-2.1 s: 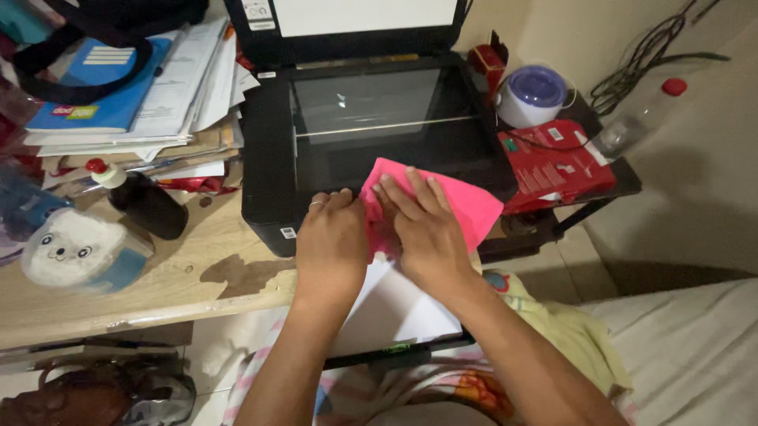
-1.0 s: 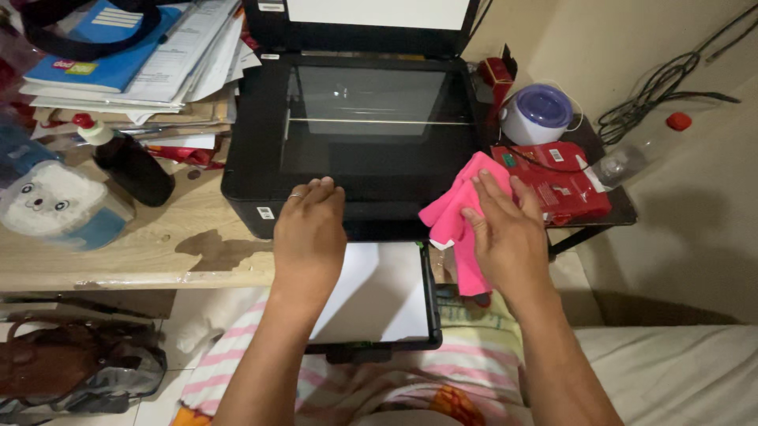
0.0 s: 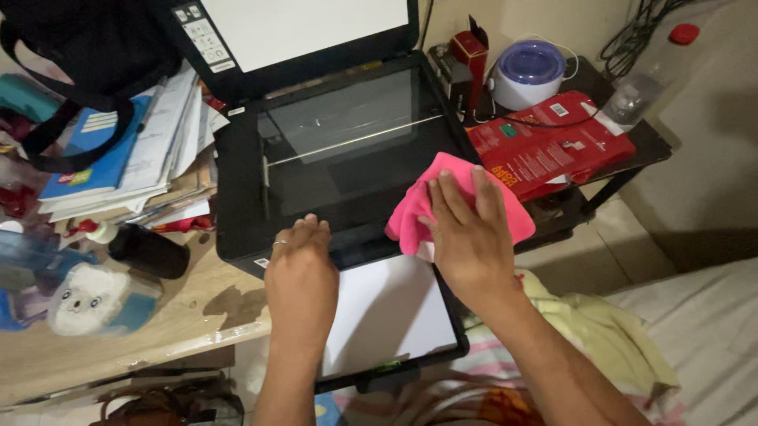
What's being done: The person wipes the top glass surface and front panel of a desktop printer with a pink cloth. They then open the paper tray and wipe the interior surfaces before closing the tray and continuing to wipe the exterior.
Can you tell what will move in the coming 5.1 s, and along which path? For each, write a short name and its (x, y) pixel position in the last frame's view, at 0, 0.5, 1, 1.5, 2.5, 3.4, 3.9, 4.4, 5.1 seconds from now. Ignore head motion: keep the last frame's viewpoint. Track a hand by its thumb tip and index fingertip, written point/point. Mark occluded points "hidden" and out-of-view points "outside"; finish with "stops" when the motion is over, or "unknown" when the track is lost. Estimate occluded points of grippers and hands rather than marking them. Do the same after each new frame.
pink cloth: (456, 206) (418, 219) (441, 215) (415, 222) (452, 215) (416, 223) (459, 215) (431, 223) (452, 218)
left hand: (320, 241)/(323, 225) (318, 238)/(319, 227) (314, 244)/(317, 232) (324, 246)/(326, 244) (323, 246)/(324, 244) (324, 249)/(324, 244) (317, 248)/(318, 239) (317, 251)/(317, 238) (317, 250)/(317, 231)
right hand: (427, 223)/(434, 182) (380, 232)/(370, 199) (407, 221)/(408, 185) (388, 233)/(376, 198) (434, 208)/(428, 180) (379, 227)/(376, 207) (452, 205)/(458, 182) (425, 221)/(430, 196) (438, 204)/(452, 178)

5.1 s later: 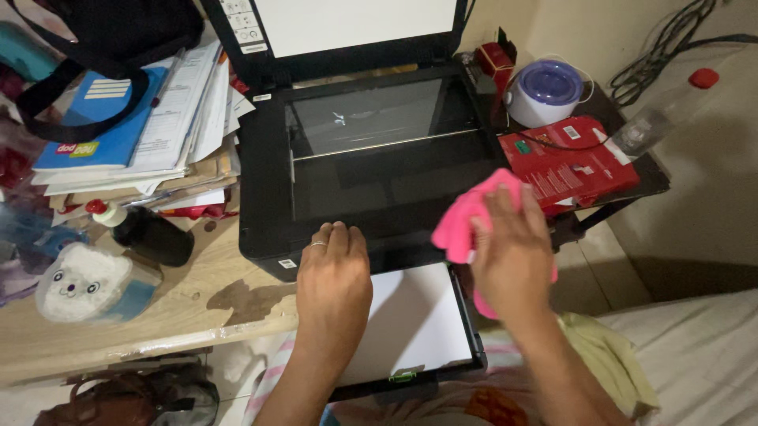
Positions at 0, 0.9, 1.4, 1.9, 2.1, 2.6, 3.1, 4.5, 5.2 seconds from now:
pink cloth: (488, 233) (388, 258) (395, 224) (374, 215) (379, 212) (382, 214) (334, 206) (282, 218) (315, 141)
left hand: (350, 254)/(351, 234) (358, 230)/(344, 219) (343, 210)/(337, 202) (441, 267)/(413, 203) (430, 239)/(412, 194) (435, 235)/(412, 190) (380, 241)/(371, 202) (308, 268)/(316, 219) (339, 182)/(354, 135)
right hand: (476, 218)/(491, 193) (405, 255)/(405, 219) (437, 217)/(445, 209) (459, 196)/(461, 187) (479, 194)/(479, 191) (486, 199)/(481, 193) stops

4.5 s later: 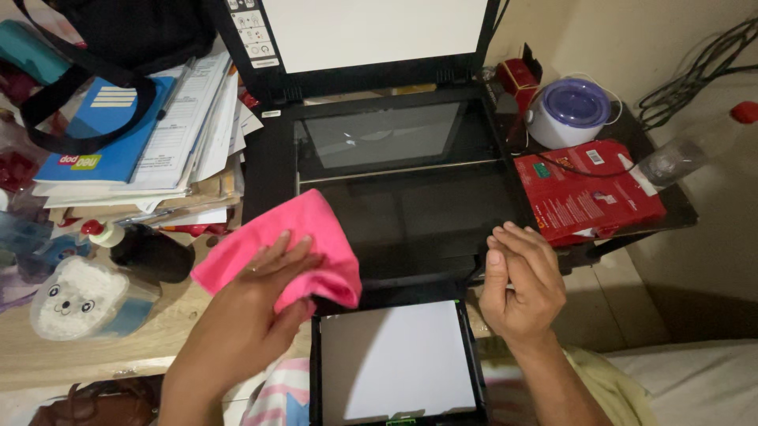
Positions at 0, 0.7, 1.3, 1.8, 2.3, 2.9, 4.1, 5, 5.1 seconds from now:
pink cloth: (282, 253) (321, 167) (328, 215) (337, 221) (324, 178) (311, 164) (322, 157) (346, 192) (350, 169)
left hand: (306, 308)/(317, 255) (345, 210)/(362, 161) (365, 227)/(361, 210) (367, 254)/(384, 206) (356, 201)/(381, 157) (342, 189)/(362, 145) (365, 175)/(371, 138) (385, 210)/(402, 170) (391, 185)/(406, 150)
right hand: (494, 246)/(490, 238) (495, 249)/(492, 237) (492, 249)/(488, 238) (458, 254)/(463, 233) (428, 231)/(429, 196) (433, 224)/(432, 198) (433, 222)/(435, 197) (441, 219)/(437, 197) (441, 220)/(438, 199)

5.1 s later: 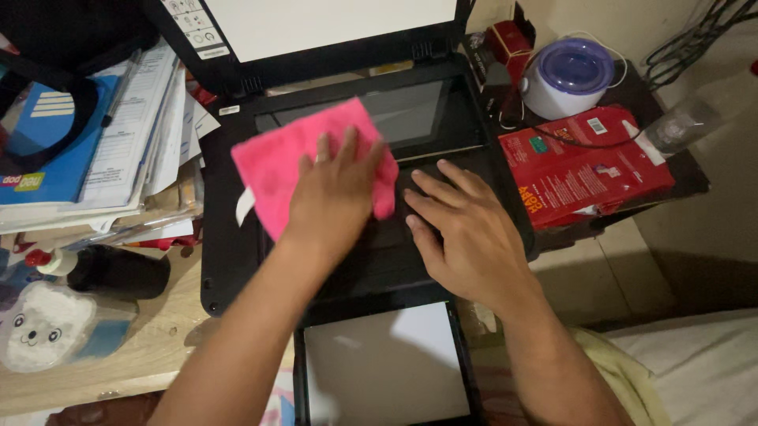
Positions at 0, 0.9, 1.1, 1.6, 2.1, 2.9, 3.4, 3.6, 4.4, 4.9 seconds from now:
pink cloth: (314, 166) (334, 191) (339, 147) (351, 159) (363, 192) (379, 170) (381, 159) (386, 115) (414, 218) (411, 117)
left hand: (362, 180)/(375, 139) (362, 216)/(387, 169) (362, 172)/(386, 126) (365, 199)/(399, 153) (382, 224)/(413, 165) (402, 214)/(434, 156) (418, 198)/(445, 147) (427, 147)/(431, 92) (441, 273)/(473, 213) (446, 134)/(463, 95)
right hand: (413, 220)/(410, 196) (425, 217)/(416, 192) (423, 216)/(415, 190) (437, 205)/(428, 180) (451, 195)/(448, 167) (469, 184)/(471, 154) (493, 177)/(487, 156) (492, 181)/(483, 164) (542, 234)/(517, 249) (536, 244)/(515, 255)

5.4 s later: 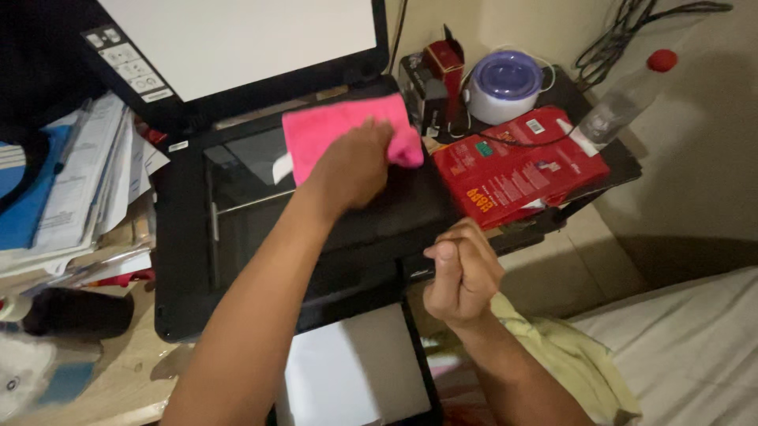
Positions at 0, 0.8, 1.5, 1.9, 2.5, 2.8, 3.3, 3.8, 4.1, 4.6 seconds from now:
pink cloth: (349, 140) (365, 156) (369, 137) (395, 216) (368, 235) (345, 261) (338, 264) (175, 304) (184, 308) (350, 275)
left hand: (376, 155)/(386, 141) (391, 176)/(401, 128) (389, 154)/(410, 122) (425, 246)/(448, 216) (409, 253)/(419, 229) (381, 279)/(390, 250) (381, 278)/(385, 245) (219, 338)/(222, 270) (233, 326)/(229, 270) (389, 304)/(397, 254)
right hand: (446, 239)/(437, 251) (467, 246)/(443, 255) (469, 251)/(445, 253) (486, 263)/(457, 260) (457, 230)/(457, 226) (435, 237)/(419, 224) (450, 241)/(434, 224) (430, 245)/(419, 234) stops

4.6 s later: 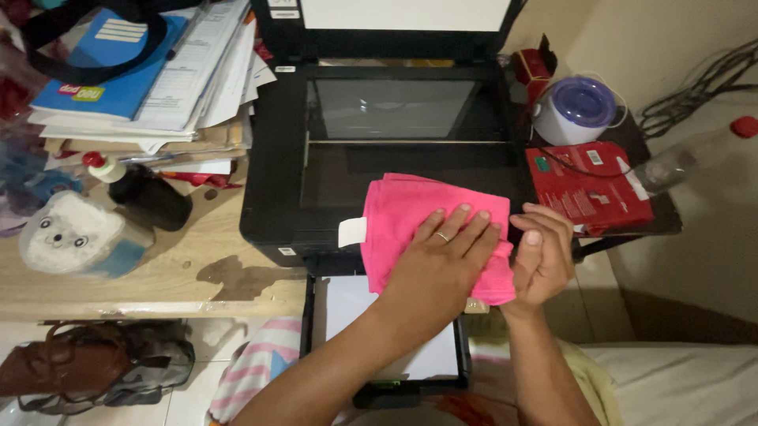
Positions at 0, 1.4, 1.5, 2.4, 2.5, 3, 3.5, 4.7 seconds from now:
pink cloth: (436, 237) (262, 177) (262, 162) (273, 111) (274, 111) (251, 183) (270, 253) (331, 249)
left hand: (468, 273)/(491, 229) (285, 215)/(305, 164) (284, 191)/(306, 146) (289, 91)/(284, 90) (290, 85)/(286, 84) (273, 179)/(282, 155) (314, 264)/(296, 212) (367, 262)/(374, 213)

